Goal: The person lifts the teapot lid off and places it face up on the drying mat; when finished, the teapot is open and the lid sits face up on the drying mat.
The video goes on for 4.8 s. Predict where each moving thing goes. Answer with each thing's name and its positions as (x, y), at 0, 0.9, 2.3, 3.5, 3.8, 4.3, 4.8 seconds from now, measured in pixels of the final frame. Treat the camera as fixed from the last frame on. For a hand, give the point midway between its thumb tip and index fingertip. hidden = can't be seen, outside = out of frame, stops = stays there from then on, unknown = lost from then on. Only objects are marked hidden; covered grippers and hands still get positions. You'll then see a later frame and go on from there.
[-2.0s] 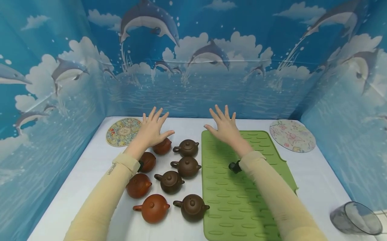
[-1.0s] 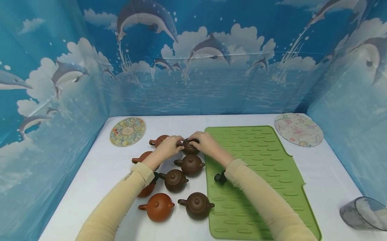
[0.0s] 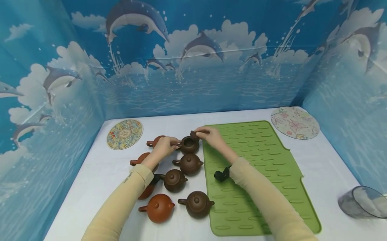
small dark brown teapot lid: (194, 135) (219, 135) (219, 142) stops
wide dark brown teapot lid: (189, 159) (189, 159) (189, 159) (189, 160) (189, 160) (194, 153) (214, 148)
left hand: (186, 144) (186, 144) (182, 153) (186, 159) stops
right hand: (201, 133) (227, 131) (222, 135) (192, 159) (192, 158) (204, 150) (223, 143)

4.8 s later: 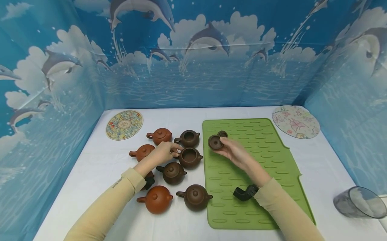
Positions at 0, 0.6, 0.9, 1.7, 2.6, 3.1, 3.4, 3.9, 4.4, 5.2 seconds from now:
wide dark brown teapot lid: (215, 143) (228, 150) stops
dark brown teapot lid: (172, 170) (172, 170) (172, 170) (172, 170) (172, 170) (173, 169) (173, 170) (174, 169) (208, 162) (227, 170)
right hand: (224, 138) (236, 145) (235, 146) (239, 142) (187, 161) (176, 170) (175, 170) (180, 167) (216, 160) (235, 164)

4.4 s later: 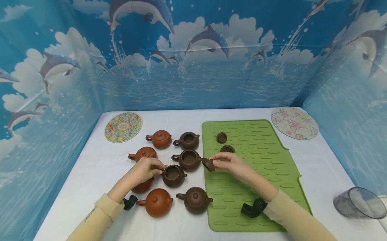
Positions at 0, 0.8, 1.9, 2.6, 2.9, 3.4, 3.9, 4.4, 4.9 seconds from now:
dark brown teapot lid: (208, 164) (227, 171) (233, 173) stops
dark brown teapot lid: (195, 197) (195, 197) (195, 197) (195, 197) (195, 197) (195, 197) (195, 197) (221, 156) (246, 134)
left hand: (171, 170) (170, 170) (170, 169) (192, 195) stops
right hand: (217, 162) (235, 165) (241, 164) (209, 185) (199, 193) (199, 199) (200, 196) (230, 153) (253, 131)

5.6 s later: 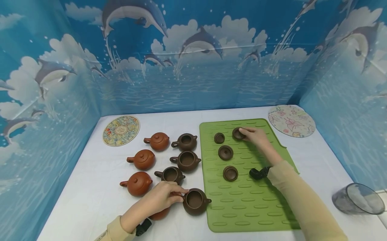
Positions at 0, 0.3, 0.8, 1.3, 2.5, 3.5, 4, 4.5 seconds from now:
red clay teapot lid: (155, 202) (155, 202) (155, 202) (155, 202) (155, 202) (153, 202) (169, 192) (239, 150)
left hand: (193, 196) (192, 196) (192, 195) (180, 190) (154, 203) stops
right hand: (246, 128) (245, 130) (249, 128) (252, 128) (167, 201) (157, 204) (177, 188) (248, 147)

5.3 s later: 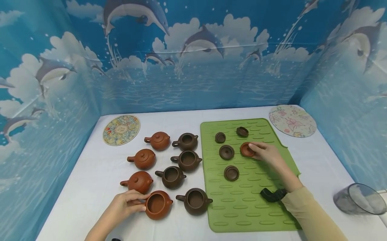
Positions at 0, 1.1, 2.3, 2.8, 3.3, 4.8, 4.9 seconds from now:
red clay teapot lid: (138, 179) (138, 179) (138, 179) (137, 179) (137, 180) (215, 171) (224, 172)
left hand: (155, 203) (154, 201) (135, 179) stops
right hand: (255, 143) (255, 145) (160, 172) (139, 178) (141, 180) (222, 166) (231, 166)

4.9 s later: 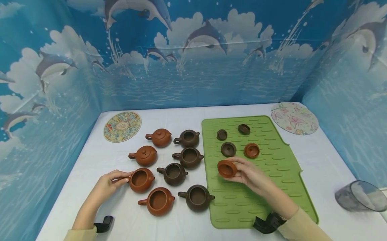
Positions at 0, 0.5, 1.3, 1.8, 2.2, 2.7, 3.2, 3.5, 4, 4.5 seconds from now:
red clay teapot lid: (227, 169) (256, 161) (258, 172) stops
left hand: (136, 176) (136, 177) (136, 177) (136, 177) (136, 175) (136, 151) (144, 152) stops
right hand: (233, 163) (263, 157) (264, 166) (263, 163) (256, 150) (195, 133) (155, 143) (150, 146) (149, 153) (149, 148)

